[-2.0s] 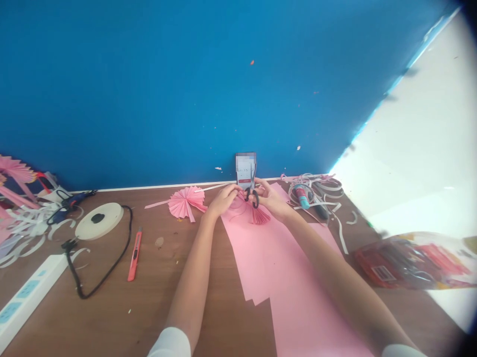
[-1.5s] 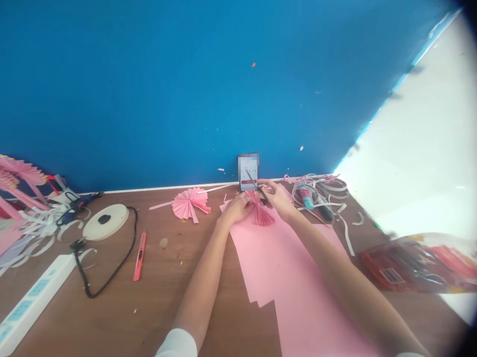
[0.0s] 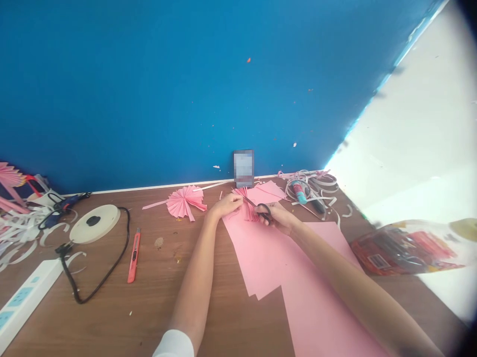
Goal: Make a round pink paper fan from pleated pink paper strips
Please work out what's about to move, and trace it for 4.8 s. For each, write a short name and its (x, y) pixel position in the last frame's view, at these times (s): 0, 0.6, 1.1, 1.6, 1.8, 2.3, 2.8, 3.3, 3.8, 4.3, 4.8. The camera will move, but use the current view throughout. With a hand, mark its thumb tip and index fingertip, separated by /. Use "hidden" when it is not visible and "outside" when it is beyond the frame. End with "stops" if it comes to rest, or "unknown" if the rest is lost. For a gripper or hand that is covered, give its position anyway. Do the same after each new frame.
right hand: (256, 210)/(259, 215) (255, 214)/(261, 218) (253, 215)/(257, 219) (253, 215)/(258, 219) (253, 214)/(259, 218) (253, 215)/(258, 218) (252, 216)/(257, 219) stops

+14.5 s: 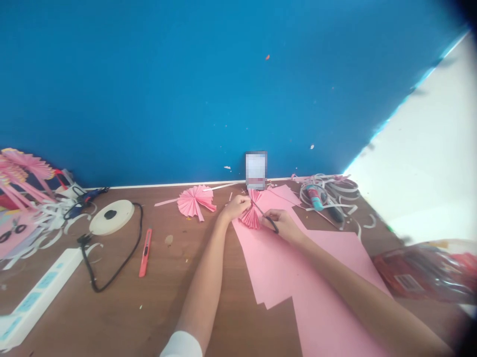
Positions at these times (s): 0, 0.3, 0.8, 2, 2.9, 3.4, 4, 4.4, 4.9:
black-handled scissors: (264, 215) (264, 215) (264, 216) (277, 210) (272, 212) stops
right hand: (261, 221)/(264, 223) (261, 221)/(263, 221) (261, 221)/(263, 222) (285, 218)/(284, 216) (280, 217)/(280, 215) stops

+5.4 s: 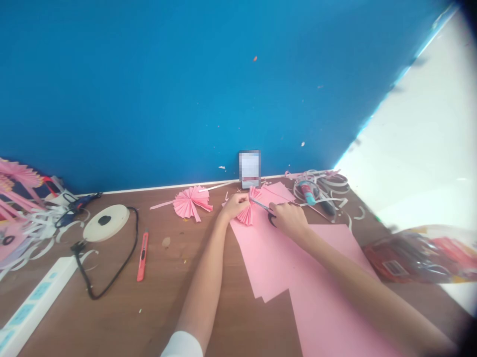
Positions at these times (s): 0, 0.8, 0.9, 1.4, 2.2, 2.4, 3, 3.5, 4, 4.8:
black-handled scissors: (266, 208) (266, 206) (266, 206) (266, 207) (265, 207) (266, 206) (265, 202) (266, 202) (265, 202) (269, 199)
left hand: (247, 203)/(244, 205) (248, 202)/(243, 205) (248, 202)/(243, 205) (249, 202)/(243, 205) (246, 200)/(240, 204) (239, 193)/(237, 197) (213, 181)/(216, 179) (221, 195)/(226, 188) (234, 202)/(236, 203) (246, 199)/(250, 197)
right hand: (275, 213)/(275, 212) (275, 212)/(274, 211) (276, 213)/(275, 212) (276, 213)/(275, 213) (275, 213)/(273, 212) (275, 212)/(274, 212) (271, 211)/(268, 201) stops

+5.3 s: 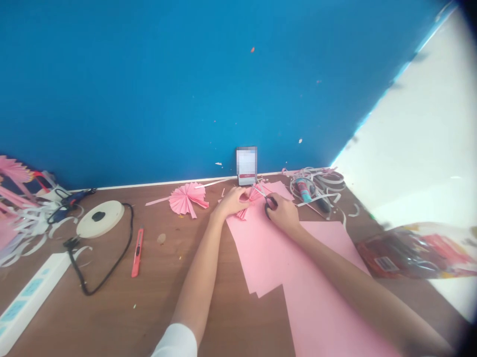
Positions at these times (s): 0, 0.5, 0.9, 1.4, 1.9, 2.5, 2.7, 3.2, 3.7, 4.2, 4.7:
left hand: (251, 203)/(250, 199) (248, 197)/(248, 195) stops
right hand: (271, 204)/(268, 199) (268, 207)/(264, 204) (267, 207)/(264, 204) (266, 206)/(263, 202) (267, 202)/(262, 191) (274, 200)/(271, 196) (274, 201)/(271, 198) (273, 201)/(266, 187) stops

